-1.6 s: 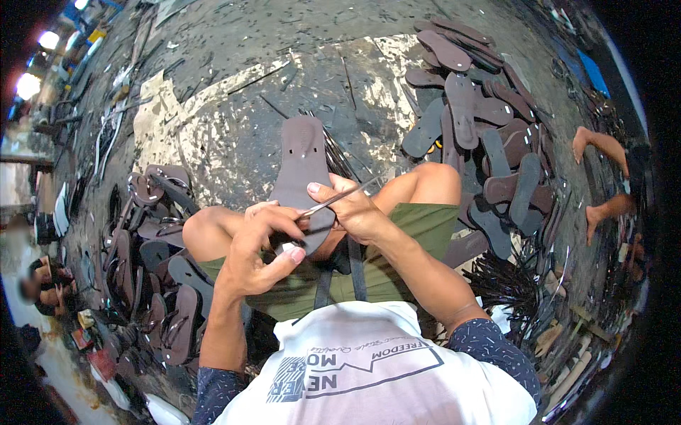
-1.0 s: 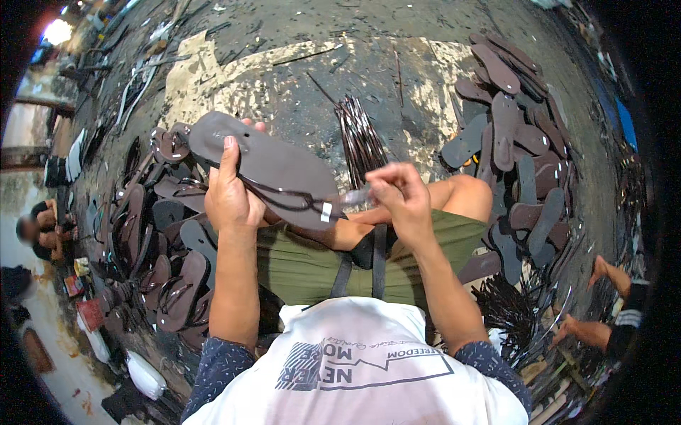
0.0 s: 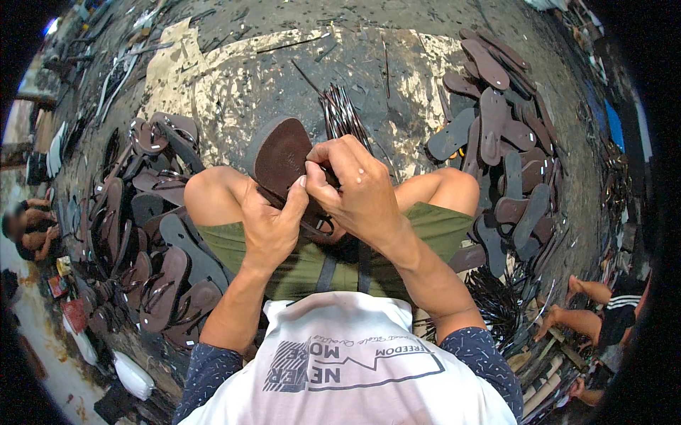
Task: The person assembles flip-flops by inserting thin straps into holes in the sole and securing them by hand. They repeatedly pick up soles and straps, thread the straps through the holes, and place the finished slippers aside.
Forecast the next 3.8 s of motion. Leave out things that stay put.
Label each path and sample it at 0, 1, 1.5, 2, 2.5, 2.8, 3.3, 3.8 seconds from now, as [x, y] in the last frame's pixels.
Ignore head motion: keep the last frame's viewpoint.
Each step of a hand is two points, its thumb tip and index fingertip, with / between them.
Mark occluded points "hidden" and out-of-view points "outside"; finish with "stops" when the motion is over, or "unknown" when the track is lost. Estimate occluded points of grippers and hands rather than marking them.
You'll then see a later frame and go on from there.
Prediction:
brown flip-flop with straps: [293, 175] [314, 171] [296, 167] [228, 227] [168, 291] stops
brown flip-flop sole: [493, 124] [493, 124] [493, 124] [484, 118] [244, 251] [263, 251] stops
left hand: [303, 181]/[302, 168] [312, 192]/[312, 171] [299, 192]/[296, 177] [107, 237]/[94, 209] [212, 214]/[196, 179] [232, 177]/[222, 152] [269, 119]/[267, 106] [261, 131]/[260, 119]
right hand: [314, 166]/[320, 156] [321, 189]/[333, 183] [309, 188]/[318, 180] [469, 138]/[486, 126] [354, 118]/[360, 114] [361, 120]/[366, 120] [327, 139]/[325, 131] [391, 93]/[387, 88]

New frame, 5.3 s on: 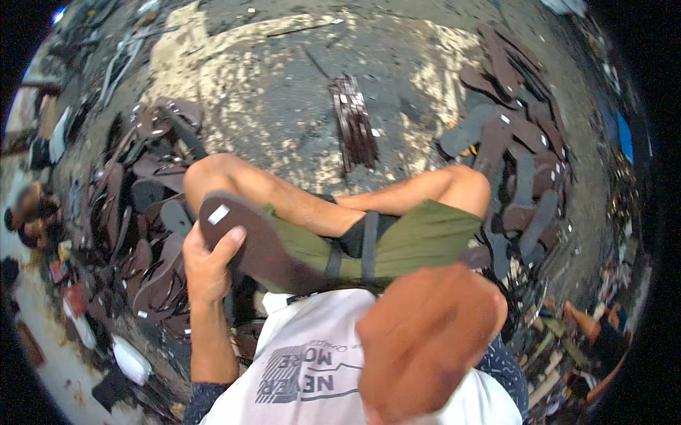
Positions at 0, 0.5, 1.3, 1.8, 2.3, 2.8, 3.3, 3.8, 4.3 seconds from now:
brown flip-flop sole: [259, 248] [290, 187] [304, 166] [316, 170] [342, 147] [351, 157] [347, 158] [264, 148] [294, 166]
thin dark brown strap: hidden [306, 185] [317, 163] [332, 164] [400, 163] [388, 210] [264, 204] [268, 174] [303, 214]
thin dark brown strap: hidden [310, 187] [321, 164] [335, 164] [403, 164] [392, 212] [341, 283] [379, 147] [316, 149]
left hand: [247, 229]/[237, 206] [289, 191]/[281, 166] [306, 184]/[297, 137] [296, 165]/[294, 146] [274, 169]/[257, 135] [333, 208]/[341, 200] [263, 189]/[263, 148] [229, 110]/[236, 93] [300, 162]/[299, 148]
right hand: [364, 361]/[351, 355] [312, 196]/[323, 186] [323, 171]/[333, 164] [340, 171]/[347, 155] [354, 160]/[345, 155] [350, 162]/[331, 153] [360, 155]/[339, 146] [371, 176]/[380, 165] [329, 153]/[334, 145]

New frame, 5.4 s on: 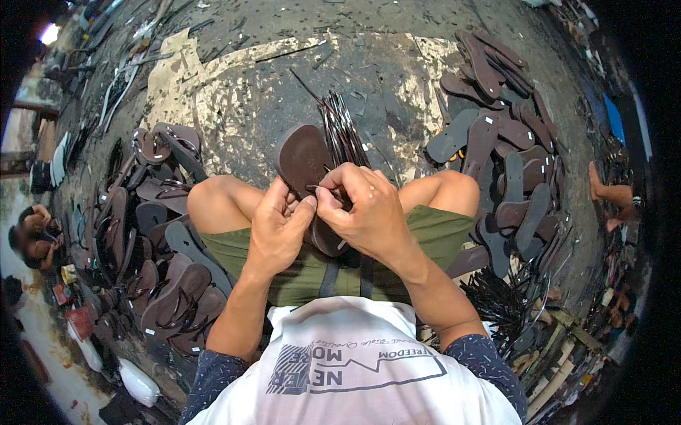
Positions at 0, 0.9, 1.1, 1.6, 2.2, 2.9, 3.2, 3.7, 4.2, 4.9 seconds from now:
brown flip-flop sole: [313, 183] [311, 182] [277, 171] [274, 151] [219, 222] [166, 310] stops
brown flip-flop sole: [480, 147] [480, 147] [480, 147] [480, 147] [466, 101] [269, 253] [269, 253] [269, 253] [269, 253] [280, 258]
thin dark brown strap: hidden hidden hidden hidden hidden [348, 128] [270, 170] [282, 171] [280, 169] [283, 179]
thin dark brown strap: hidden hidden hidden hidden hidden hidden hidden [331, 96] [296, 170] [293, 180]
left hand: [315, 198]/[315, 175] [309, 202]/[302, 178] [287, 197]/[269, 178] [281, 175]/[261, 148] [207, 182]/[200, 151] [204, 210]/[186, 186] [238, 159]/[242, 149] [256, 168]/[261, 156] [287, 186]/[277, 164] [261, 240]/[244, 204]
right hand: [323, 196]/[332, 188] [313, 197]/[320, 190] [301, 194]/[304, 182] [300, 177]/[306, 162] [450, 122]/[473, 94] [345, 126]/[350, 125] [307, 145]/[308, 144] [335, 99]/[332, 95] [314, 182]/[299, 165] [436, 397]/[427, 396]

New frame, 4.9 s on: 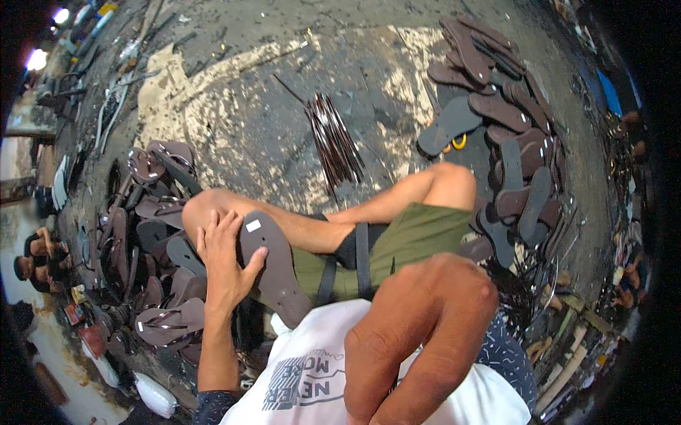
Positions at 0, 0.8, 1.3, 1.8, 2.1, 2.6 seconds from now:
brown flip-flop sole: [272, 266] [250, 213] [255, 208] [270, 196] [283, 195] [266, 168]
thin dark brown strap: [264, 189] [269, 200] [282, 201] [298, 180] [312, 178] [287, 132]
thin dark brown strap: [275, 189] [274, 200] [285, 201] [301, 181] [315, 178] [294, 131]
left hand: [256, 247]/[235, 213] [262, 208]/[255, 186] [268, 211]/[261, 186] [293, 202]/[273, 157] [300, 197]/[283, 152] [251, 180]/[252, 168]
right hand: [416, 415]/[407, 414] [285, 213]/[287, 199] [287, 211]/[301, 202] [304, 187]/[309, 177] [315, 180]/[319, 172] [315, 209]/[313, 207]

